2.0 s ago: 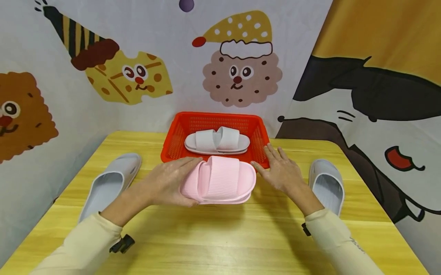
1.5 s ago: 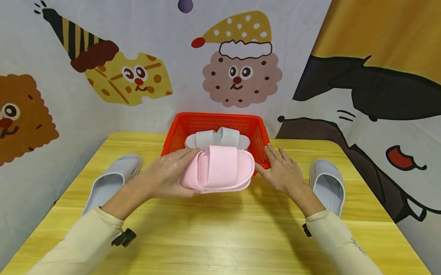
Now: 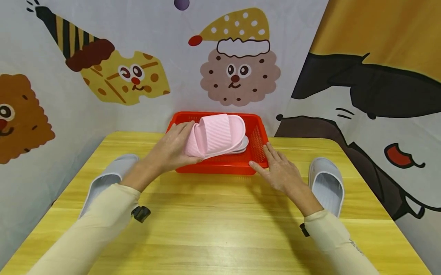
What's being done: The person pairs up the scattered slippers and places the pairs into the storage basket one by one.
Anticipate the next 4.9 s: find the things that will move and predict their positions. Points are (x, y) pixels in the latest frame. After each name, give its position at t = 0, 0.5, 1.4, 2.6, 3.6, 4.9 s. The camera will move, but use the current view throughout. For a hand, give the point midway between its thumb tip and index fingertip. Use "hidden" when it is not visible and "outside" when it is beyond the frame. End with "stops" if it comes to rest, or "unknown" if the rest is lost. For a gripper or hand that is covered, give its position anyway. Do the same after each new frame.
pair of pink slippers: (214, 137) (213, 139) (217, 146) (219, 152) (220, 153) (214, 154)
left hand: (200, 141) (205, 140) (209, 145) (212, 150) stops
right hand: (259, 154) (260, 154) (259, 154) (259, 154) (260, 154) (253, 165)

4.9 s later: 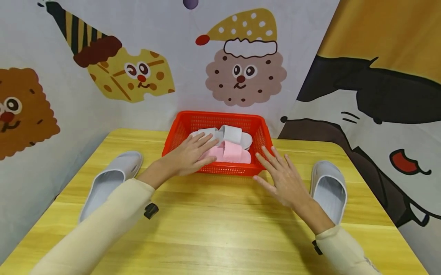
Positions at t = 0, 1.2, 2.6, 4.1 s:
light gray slipper: (110, 184) (110, 184) (110, 202) (120, 198)
light gray slipper: (329, 192) (329, 192) (322, 206) (321, 206)
left hand: (218, 149) (194, 173) (138, 169) (134, 174)
right hand: (257, 166) (267, 178) (310, 171) (315, 185)

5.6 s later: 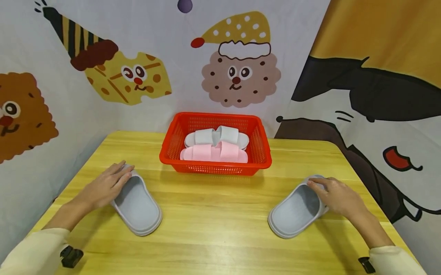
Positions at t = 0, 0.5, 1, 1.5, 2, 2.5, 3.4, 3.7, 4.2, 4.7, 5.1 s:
light gray slipper: (134, 200) (137, 200) (150, 199) (150, 199) (152, 197) (156, 199) (169, 203) (174, 204) (183, 204) (187, 204) (186, 202)
light gray slipper: (299, 207) (291, 205) (283, 204) (280, 204) (277, 203) (270, 196) (261, 200) (257, 201) (249, 199) (242, 200) (238, 201)
left hand: (132, 172) (134, 173) (142, 180) (139, 194) (138, 197) (144, 199) (157, 202) (160, 202) (169, 201) (176, 200) (179, 200)
right hand: (310, 183) (305, 184) (299, 187) (296, 201) (293, 204) (289, 199) (280, 200) (276, 202) (267, 200) (261, 200) (257, 202)

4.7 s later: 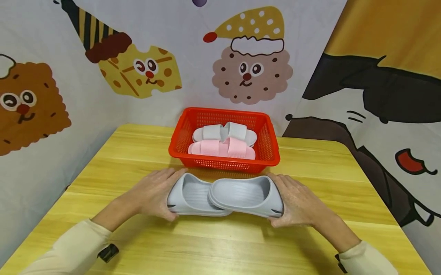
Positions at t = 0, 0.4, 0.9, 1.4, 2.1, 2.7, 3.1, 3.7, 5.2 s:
light gray slipper: (194, 197) (194, 195) (192, 197) (194, 203) (198, 202) (202, 201) (202, 201) (204, 201) (190, 202)
light gray slipper: (249, 196) (246, 197) (239, 196) (237, 199) (236, 197) (235, 199) (234, 198) (234, 198) (227, 199)
left hand: (184, 193) (187, 193) (192, 195) (198, 198) (204, 198) (208, 199) (209, 199) (210, 200) (196, 200)
right hand: (268, 197) (264, 199) (259, 197) (254, 198) (251, 198) (244, 197) (243, 197) (241, 198) (243, 194)

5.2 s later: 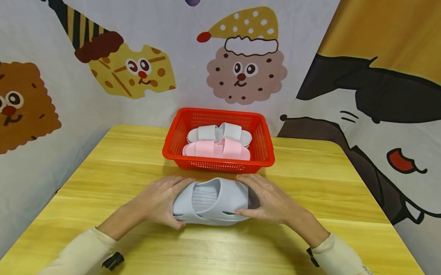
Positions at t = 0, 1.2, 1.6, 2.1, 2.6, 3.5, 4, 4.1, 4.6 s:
light gray slipper: (184, 205) (179, 207) (178, 206) (179, 206) (176, 203) (176, 186) (178, 175) (179, 173) (182, 166)
light gray slipper: (222, 201) (219, 203) (221, 201) (222, 202) (218, 197) (217, 180) (219, 170) (219, 169) (222, 160)
left hand: (190, 203) (184, 206) (186, 206) (186, 207) (184, 200) (183, 184) (186, 172) (185, 172) (189, 164)
right hand: (238, 196) (264, 159) (266, 156) stops

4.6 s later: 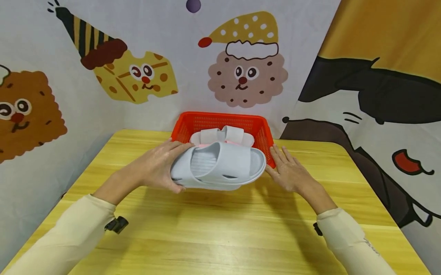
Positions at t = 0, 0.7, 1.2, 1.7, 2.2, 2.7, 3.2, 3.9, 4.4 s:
light gray slipper: (184, 168) (190, 153) (196, 145) (200, 137) (203, 130) (205, 126) (209, 125) (211, 127) (207, 127)
light gray slipper: (224, 163) (228, 146) (230, 137) (231, 129) (231, 125) (233, 123) (237, 121) stops
left hand: (191, 167) (197, 152) (203, 146) (207, 138) (207, 133) (210, 127) (214, 125) (216, 129) (211, 137)

